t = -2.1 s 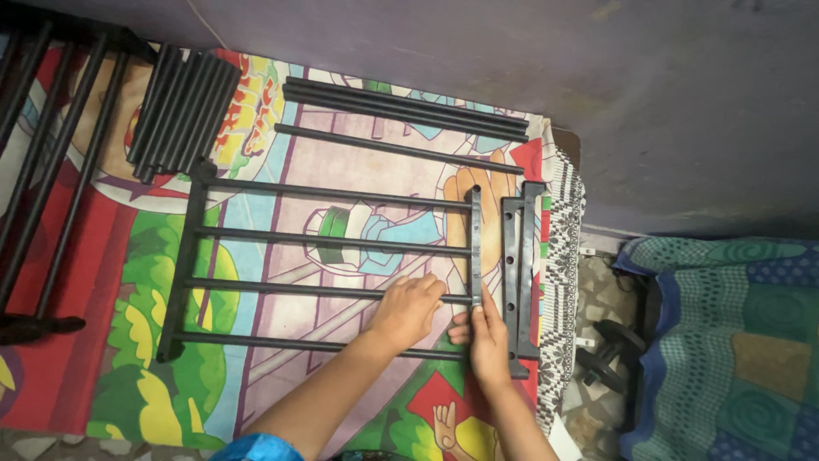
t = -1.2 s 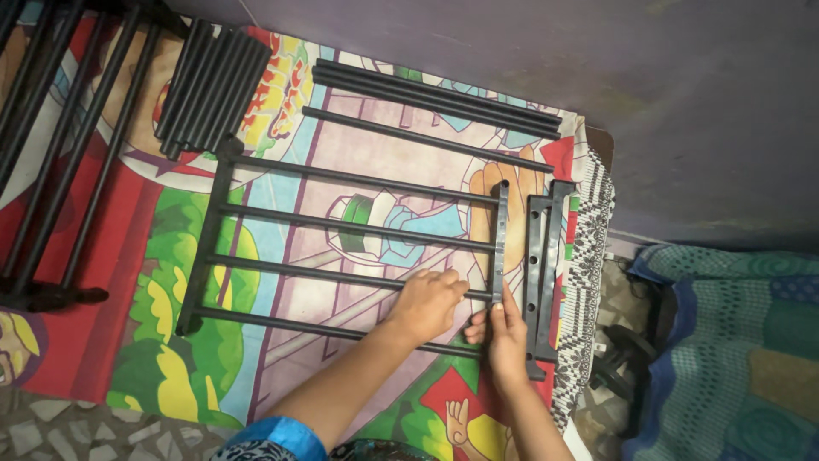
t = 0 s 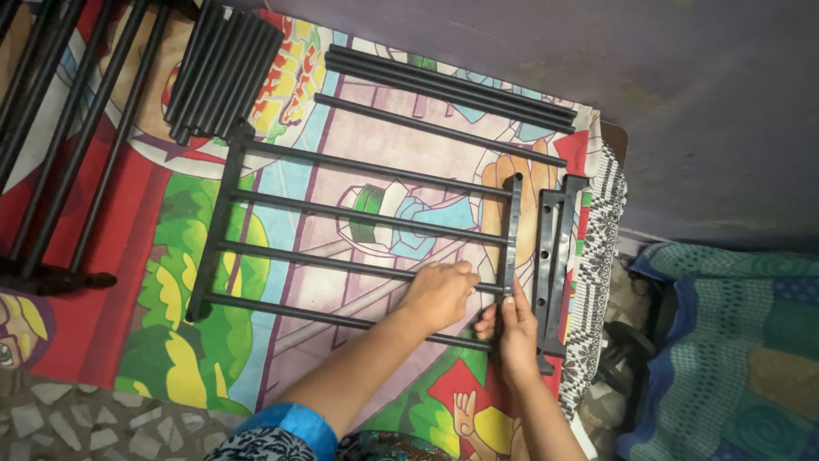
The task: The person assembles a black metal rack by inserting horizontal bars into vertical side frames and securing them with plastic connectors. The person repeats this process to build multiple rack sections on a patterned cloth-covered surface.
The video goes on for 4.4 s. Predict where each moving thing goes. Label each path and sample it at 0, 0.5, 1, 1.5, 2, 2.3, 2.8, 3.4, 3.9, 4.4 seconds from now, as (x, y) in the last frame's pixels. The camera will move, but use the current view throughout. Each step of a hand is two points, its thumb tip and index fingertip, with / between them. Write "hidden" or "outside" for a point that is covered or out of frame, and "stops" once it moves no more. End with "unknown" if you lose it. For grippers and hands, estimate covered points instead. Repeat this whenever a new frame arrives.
left hand: (468, 291)/(474, 288) (472, 289)/(475, 288) (465, 337)/(478, 314) (465, 338)/(474, 324) (469, 339)/(485, 327) (469, 342)/(482, 327) (234, 214)/(201, 183) (216, 201)/(214, 194) (232, 169)/(227, 163) (235, 169)/(222, 166)
right hand: (506, 299)/(511, 274) (506, 300)/(509, 275) (502, 294)/(502, 269) (505, 293)/(505, 270) (507, 293)/(507, 271) (504, 293)/(506, 270) (498, 256)/(511, 238) (495, 240)/(510, 230) (508, 229)/(519, 209) (506, 232)/(514, 207)

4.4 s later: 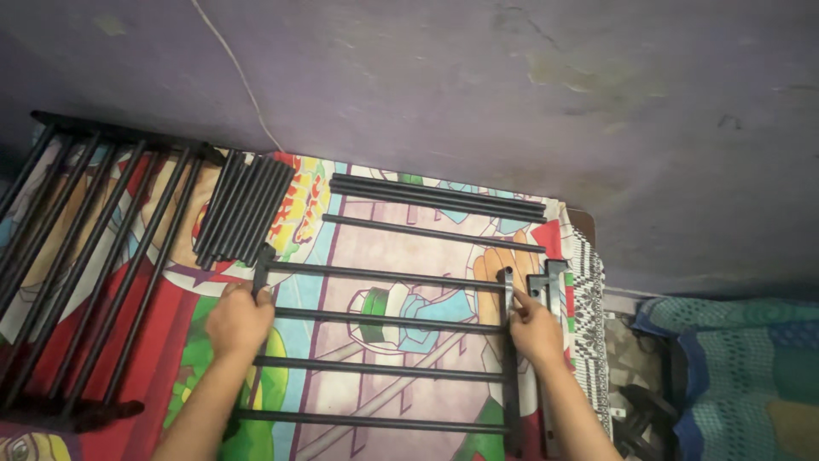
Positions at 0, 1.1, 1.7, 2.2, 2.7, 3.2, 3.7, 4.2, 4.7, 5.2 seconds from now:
black four-bar rack shelf: (384, 346) (370, 333) (107, 268) (48, 264) (49, 260) (40, 248) stops
black plastic side frame: (558, 320) (558, 320) (558, 320) (558, 320) (558, 320) (558, 320) (537, 324) (462, 340) (305, 298) (277, 296)
long black metal rod: (434, 233) (434, 233) (434, 233) (434, 233) (434, 233) (434, 233) (434, 233) (434, 233) (434, 233) (417, 247)
left hand: (264, 291)/(253, 289) (207, 330)/(200, 337) outside outside/(8, 377) outside (166, 301)/(164, 316) (436, 331)/(426, 334) (434, 337)/(429, 334) (310, 283)/(323, 290) (270, 266)/(285, 283)
right hand: (513, 314)/(516, 289) (511, 301)/(523, 269) (211, 290)/(242, 246) (99, 278)/(143, 244) (130, 274)/(153, 243) (327, 286)/(328, 272) (520, 348)/(534, 331) (457, 341)/(464, 326) (404, 269)/(407, 246) (384, 246)/(384, 234)

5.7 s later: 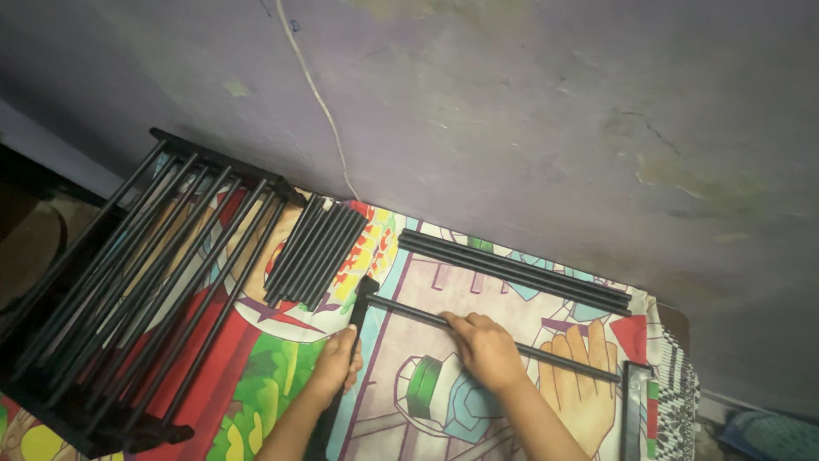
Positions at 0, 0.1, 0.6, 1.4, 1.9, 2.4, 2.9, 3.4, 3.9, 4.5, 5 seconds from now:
long black metal rod: (493, 338) (495, 336) (508, 342) (507, 331) (530, 350) (496, 313) (509, 328) (513, 324) (514, 323) (507, 316) (492, 311)
long black metal rod: (512, 279) (512, 279) (512, 279) (507, 290) (486, 313) (479, 413) (480, 393) (478, 386) (487, 379) (487, 376) (485, 360)
long black metal rod: (513, 273) (513, 273) (513, 273) (509, 286) (487, 309) (479, 408) (487, 385) (486, 378) (494, 369) (498, 372) (483, 406)
long black metal rod: (514, 265) (514, 265) (514, 265) (512, 281) (489, 314) (496, 428) (473, 422) (478, 419) (478, 419) (478, 419) (491, 428)
left hand: (350, 327)/(356, 351) (353, 326)/(357, 351) (363, 333)/(364, 344) (360, 323)/(361, 347) (361, 320)/(362, 347) (348, 321)/(356, 345) (353, 323)/(360, 352) (352, 321)/(358, 354) (356, 324)/(365, 348) (362, 339)/(367, 356) (344, 346)/(357, 365)
right hand: (455, 336)/(444, 313) (460, 336)/(447, 313) (463, 333)/(453, 319) (471, 284)/(481, 262) (445, 305)/(451, 280) (440, 414)/(435, 387) (444, 383)/(430, 359) (441, 380)/(426, 357) (446, 370)/(432, 349) (438, 360)/(435, 349) (427, 401)/(431, 375)

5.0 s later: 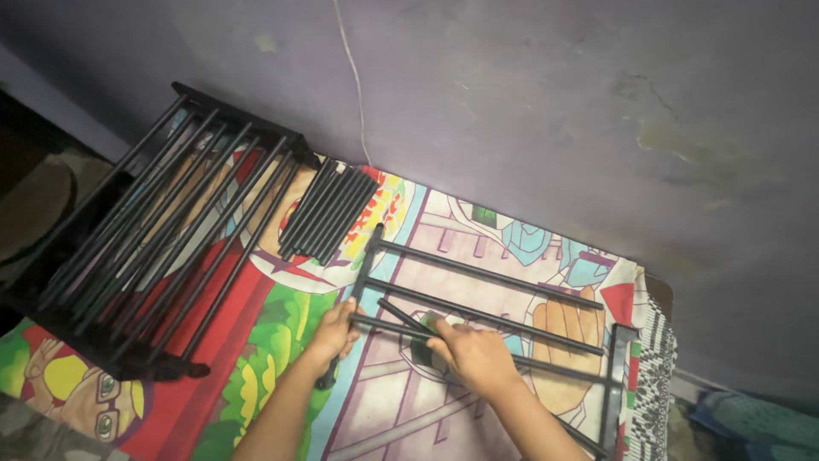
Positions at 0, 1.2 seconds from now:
long black metal rod: (484, 318) (500, 315)
long black metal rod: (482, 351) (483, 367)
right hand: (430, 345)/(435, 324) (417, 340)/(424, 355)

